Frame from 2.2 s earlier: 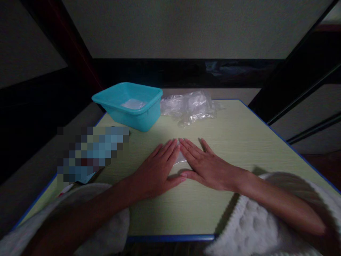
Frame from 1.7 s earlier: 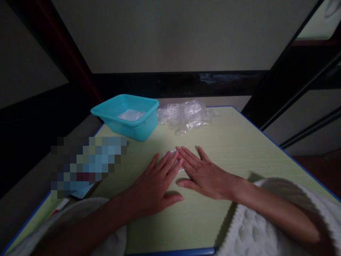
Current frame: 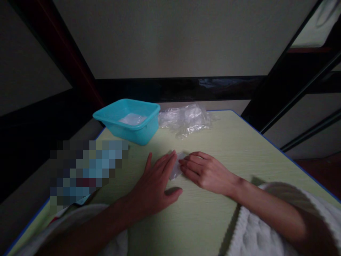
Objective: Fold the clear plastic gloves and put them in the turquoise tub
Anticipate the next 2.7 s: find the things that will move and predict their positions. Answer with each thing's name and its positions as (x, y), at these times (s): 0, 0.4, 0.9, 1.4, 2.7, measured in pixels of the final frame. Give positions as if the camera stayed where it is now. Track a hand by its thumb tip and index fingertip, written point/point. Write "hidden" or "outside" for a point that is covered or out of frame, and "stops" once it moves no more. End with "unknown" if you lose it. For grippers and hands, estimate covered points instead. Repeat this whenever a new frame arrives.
clear plastic glove: (178, 167) (180, 168) (180, 165) (178, 164) (175, 148)
left hand: (174, 188)/(176, 158) (175, 171)/(176, 166) (176, 164)/(170, 164) (180, 166)/(174, 163) (161, 153)/(160, 160)
right hand: (184, 171)/(183, 171) (188, 165)/(186, 171) (183, 167)/(185, 164) (182, 166)/(185, 165) (179, 159)/(173, 141)

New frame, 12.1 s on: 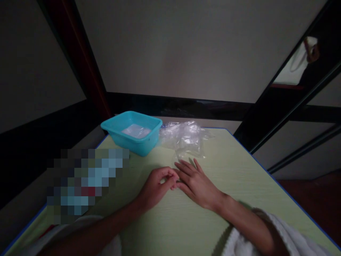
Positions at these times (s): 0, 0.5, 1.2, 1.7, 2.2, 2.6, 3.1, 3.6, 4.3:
clear plastic glove: (188, 151) (180, 164) (182, 178) (182, 183) (185, 191) (183, 191) (183, 193) (183, 192) (186, 200)
left hand: (176, 178)/(176, 183) (170, 181)/(177, 174) (167, 180)/(174, 184) (182, 221)/(195, 203) (190, 223)/(197, 206) (185, 247)/(204, 210) unknown
right hand: (175, 184)/(171, 172) (184, 198)/(178, 196) (189, 199)/(179, 194) (189, 182)/(181, 168) (187, 187)/(173, 176) (184, 184)/(175, 168) (189, 172)/(183, 157) (198, 180)/(193, 166) (190, 179)/(180, 169)

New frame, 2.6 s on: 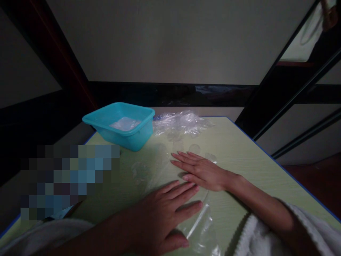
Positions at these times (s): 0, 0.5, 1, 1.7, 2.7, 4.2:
clear plastic glove: (181, 187) (182, 188) (180, 188) (184, 197) (187, 183) (187, 179)
right hand: (181, 179)/(171, 162) (187, 166)/(180, 150) (198, 174)/(191, 159) (188, 173)/(177, 162) (200, 152)/(200, 147) (206, 145)/(205, 148)

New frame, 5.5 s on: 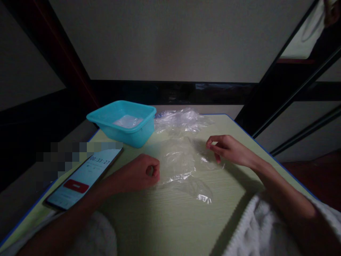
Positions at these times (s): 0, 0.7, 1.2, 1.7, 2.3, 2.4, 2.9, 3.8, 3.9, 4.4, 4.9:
clear plastic glove: (184, 169) (185, 172) (192, 195) (191, 195) (191, 194) (191, 192) (185, 180) (183, 178) (182, 178) (180, 174) (178, 169)
left hand: (152, 178)/(156, 184) (171, 186)/(180, 168) (174, 199)/(188, 185) (174, 208)/(182, 180) (174, 208)/(181, 181) (174, 207)/(181, 180) (169, 181)/(176, 163) (175, 184)/(180, 166) (173, 179)/(178, 165) (173, 186)/(176, 161) (184, 216)/(193, 183)
right hand: (207, 145)/(208, 151) (196, 150)/(191, 149) (194, 152)/(187, 146) (188, 157)/(181, 147) (194, 156)/(185, 138) (199, 152)/(189, 135) (196, 151)/(187, 145) (192, 158)/(180, 155) (183, 172)/(168, 165) (183, 174)/(177, 151) (187, 158)/(179, 146)

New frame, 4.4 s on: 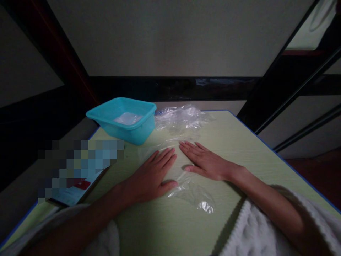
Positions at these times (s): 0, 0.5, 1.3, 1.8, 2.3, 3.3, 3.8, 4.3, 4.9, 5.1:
clear plastic glove: (181, 171) (179, 166) (179, 172) (181, 173) (181, 170) (177, 163) stops
left hand: (174, 183)/(177, 157) (185, 212)/(195, 180) (168, 175)/(171, 154) (168, 178)/(172, 154) (170, 187)/(166, 190) (165, 184)/(177, 166) (165, 186)/(177, 167) (157, 194)/(171, 177) (151, 195)/(168, 173) (172, 178)/(176, 168)
right hand: (184, 171)/(177, 148) (188, 154)/(180, 143) (191, 194)/(177, 155) (215, 214)/(182, 166) (218, 208)/(206, 209) (198, 163)/(187, 148) (186, 195)/(172, 180) (190, 226)/(167, 188) (191, 227)/(168, 181) (192, 199)/(177, 161)

